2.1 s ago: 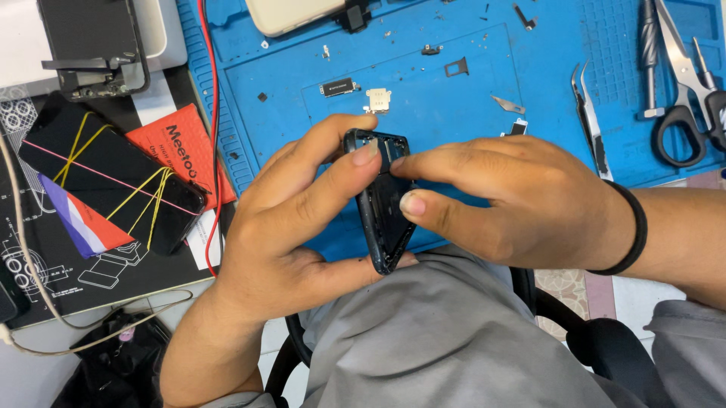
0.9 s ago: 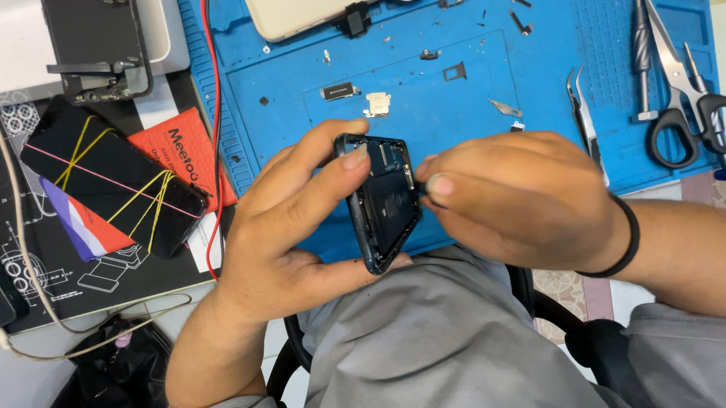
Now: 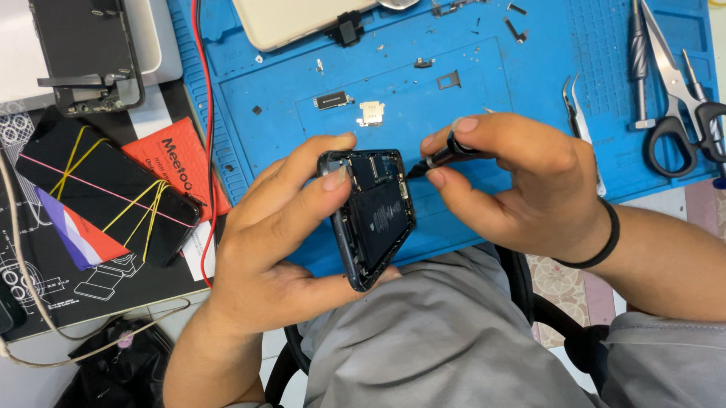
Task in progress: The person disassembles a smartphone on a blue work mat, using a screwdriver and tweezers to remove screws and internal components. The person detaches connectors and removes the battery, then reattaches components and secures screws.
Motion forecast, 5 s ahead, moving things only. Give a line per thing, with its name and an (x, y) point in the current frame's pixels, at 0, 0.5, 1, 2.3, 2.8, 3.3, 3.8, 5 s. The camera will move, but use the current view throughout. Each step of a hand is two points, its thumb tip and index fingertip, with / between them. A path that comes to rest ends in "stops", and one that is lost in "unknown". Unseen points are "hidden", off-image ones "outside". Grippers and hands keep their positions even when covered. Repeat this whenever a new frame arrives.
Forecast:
black precision screwdriver: (438, 158) (429, 160) (411, 167) hidden hidden hidden hidden hidden
left hand: (395, 281)/(348, 170) (395, 281)/(348, 169) (394, 279)/(349, 170) (399, 284)/(370, 165) (394, 284)/(361, 167) (397, 287)/(357, 177) (391, 284)/(356, 166) (391, 281)/(351, 165)
right hand: (432, 171)/(476, 128) (426, 167)/(460, 131) (416, 180)/(418, 138) (397, 192)/(375, 157) (401, 188)/(376, 173) (398, 195)/(367, 175) (396, 204)/(367, 188) (392, 208)/(365, 201)

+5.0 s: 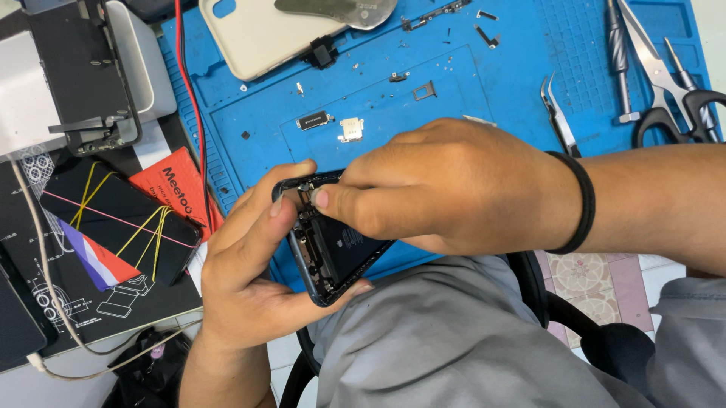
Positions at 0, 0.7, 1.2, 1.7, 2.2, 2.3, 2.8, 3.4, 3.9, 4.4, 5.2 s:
opened black smartphone: (336, 236) (333, 234) (332, 232) (331, 229) (319, 230) (321, 227) (327, 212) (323, 197) (324, 195) (322, 197) (318, 210)
black precision screwdriver: hidden hidden hidden hidden (465, 141) (459, 181) (419, 217) (432, 224) (432, 222) (432, 223) (450, 218)
left hand: (372, 286)/(299, 182) (369, 283)/(302, 178) (368, 277)/(301, 177) (364, 277)/(287, 170) (314, 279)/(256, 201) (313, 278)/(256, 201) (312, 265)/(273, 208) (371, 256)/(366, 185) (381, 232)/(375, 182) (373, 235)/(375, 179) (332, 254)/(321, 147)
right hand: (360, 217)/(330, 212) (360, 222)/(329, 219) (358, 216)/(328, 215) (376, 214)/(324, 209) (471, 160)/(451, 126) (457, 196)/(440, 169) (425, 232)/(402, 195) (425, 231)/(410, 193) (424, 231)/(410, 195) (430, 227)/(410, 198) (436, 226)/(434, 204)

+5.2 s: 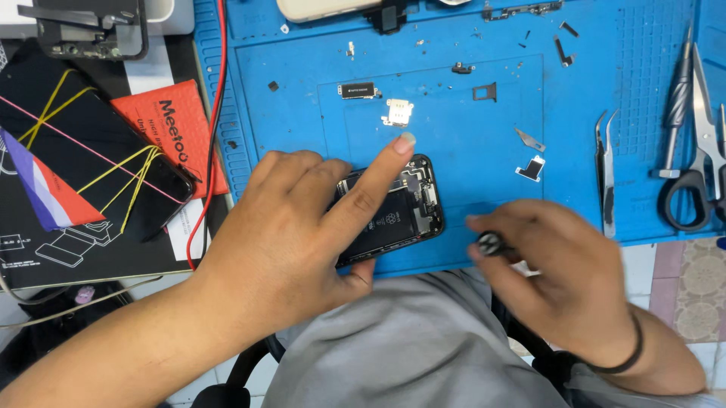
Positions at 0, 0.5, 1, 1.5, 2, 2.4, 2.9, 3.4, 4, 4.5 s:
opened black smartphone: (369, 214) (415, 183) (402, 233) (395, 253) (398, 261) (394, 257) (391, 254) stops
black precision screwdriver: (499, 248) (423, 270) (431, 275) (590, 245) (582, 193) (486, 217) hidden hidden (446, 249) hidden
left hand: (363, 261)/(404, 146) (371, 262)/(477, 143) (438, 309)/(389, 130) (430, 304)/(383, 150) (438, 296)/(397, 155) (435, 289)/(397, 155) (432, 290)/(394, 156) (422, 270)/(392, 158) (427, 271)/(395, 155) (428, 272)/(396, 156)
right hand: (479, 251)/(485, 229) (435, 247)/(430, 239) (441, 251)/(447, 222) (573, 247)/(544, 215) (554, 205)/(676, 157) (464, 230)/(532, 190) (441, 239)/(480, 222) (429, 275)/(428, 246) (436, 282)/(433, 236) (439, 277)/(441, 236)

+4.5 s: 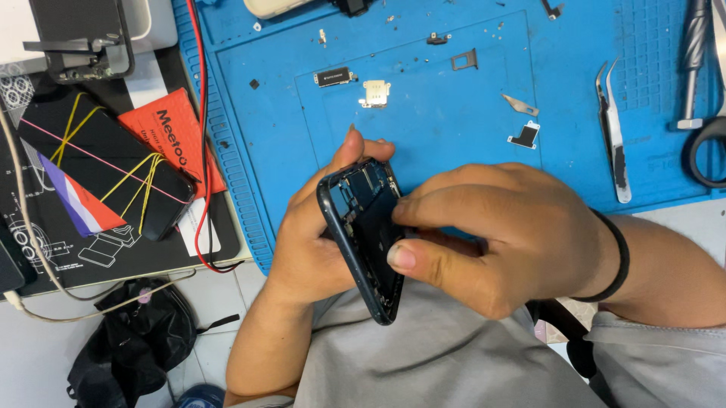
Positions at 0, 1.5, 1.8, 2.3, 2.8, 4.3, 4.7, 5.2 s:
opened black smartphone: (363, 236) (355, 236) (308, 270) (307, 305) (321, 295) (325, 294) (331, 302) (349, 317)
black precision screwdriver: hidden (434, 233) (569, 151) (465, 248) (471, 248) (475, 258) (478, 255) (483, 256)
left hand: (408, 256)/(353, 144) (415, 274)/(342, 146) (392, 311)/(311, 191) (383, 354)/(291, 272) (391, 343)/(303, 282) (387, 342)/(301, 275) (400, 340)/(320, 286) (416, 331)/(345, 299)
right hand: (398, 261)/(402, 219) (447, 241)/(464, 216) (552, 192)/(584, 100) (440, 288)/(436, 259) (431, 284)/(451, 264) (438, 284)/(450, 267) (443, 264)/(450, 252) (447, 258)/(457, 249)

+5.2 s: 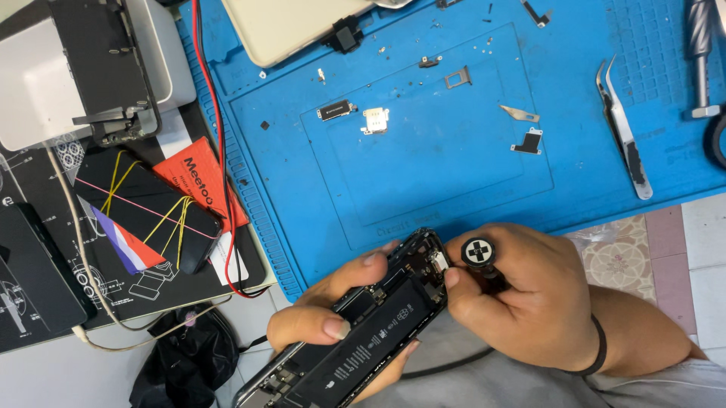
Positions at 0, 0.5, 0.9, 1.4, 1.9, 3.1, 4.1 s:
opened black smartphone: (352, 334) (319, 321) (343, 264) (357, 268) (357, 269) (348, 264) (348, 261)
black precision screwdriver: (487, 267) (522, 223) (496, 191) (423, 235) (413, 238) hidden hidden
left hand: (422, 345)/(343, 318) (410, 334)/(317, 274) (404, 287)/(313, 162) (415, 285)/(322, 177) (416, 288)/(328, 178) (404, 279)/(327, 177) (403, 277)/(326, 169)
right hand: (451, 270)/(460, 262) (511, 235)/(482, 206) (490, 195)/(528, 166) (424, 241)/(432, 214) (407, 241)/(405, 224) (356, 272)/(385, 246) (356, 289)/(364, 252)

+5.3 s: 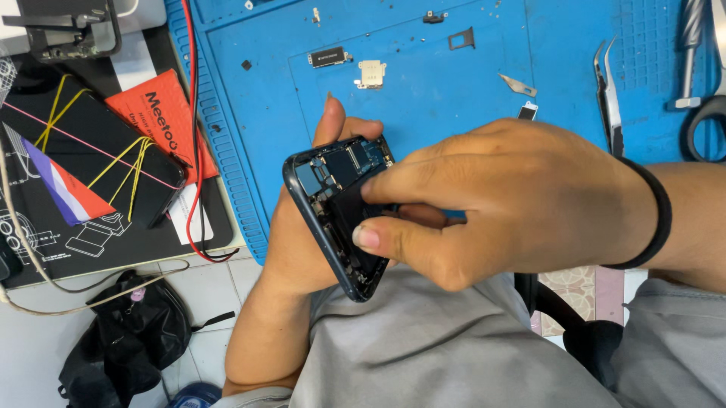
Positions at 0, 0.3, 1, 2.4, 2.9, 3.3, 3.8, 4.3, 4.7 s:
opened black smartphone: (340, 213) (345, 211) (346, 205) (360, 286) (357, 282) (349, 274) (329, 234) (358, 241) (359, 237)
black precision screwdriver: (389, 209) (396, 208) hidden (523, 229) (519, 223) (516, 222) (552, 158) (523, 173) (461, 196)
left hand: (396, 227)/(333, 112) (401, 232)/(334, 108) (412, 245)/(340, 110) (355, 202)/(416, 294) (293, 277)/(393, 239) (297, 255)/(378, 214) (408, 245)/(339, 149) (418, 251)/(341, 124) (418, 245)/(336, 114)
right hand: (377, 258)/(381, 213) (392, 249)/(419, 222) (411, 222)/(405, 195) (466, 244)/(487, 231) (467, 239)/(479, 226) (469, 236)/(473, 217) (551, 165)/(560, 150) (510, 185)/(544, 143) (465, 212)/(475, 176)

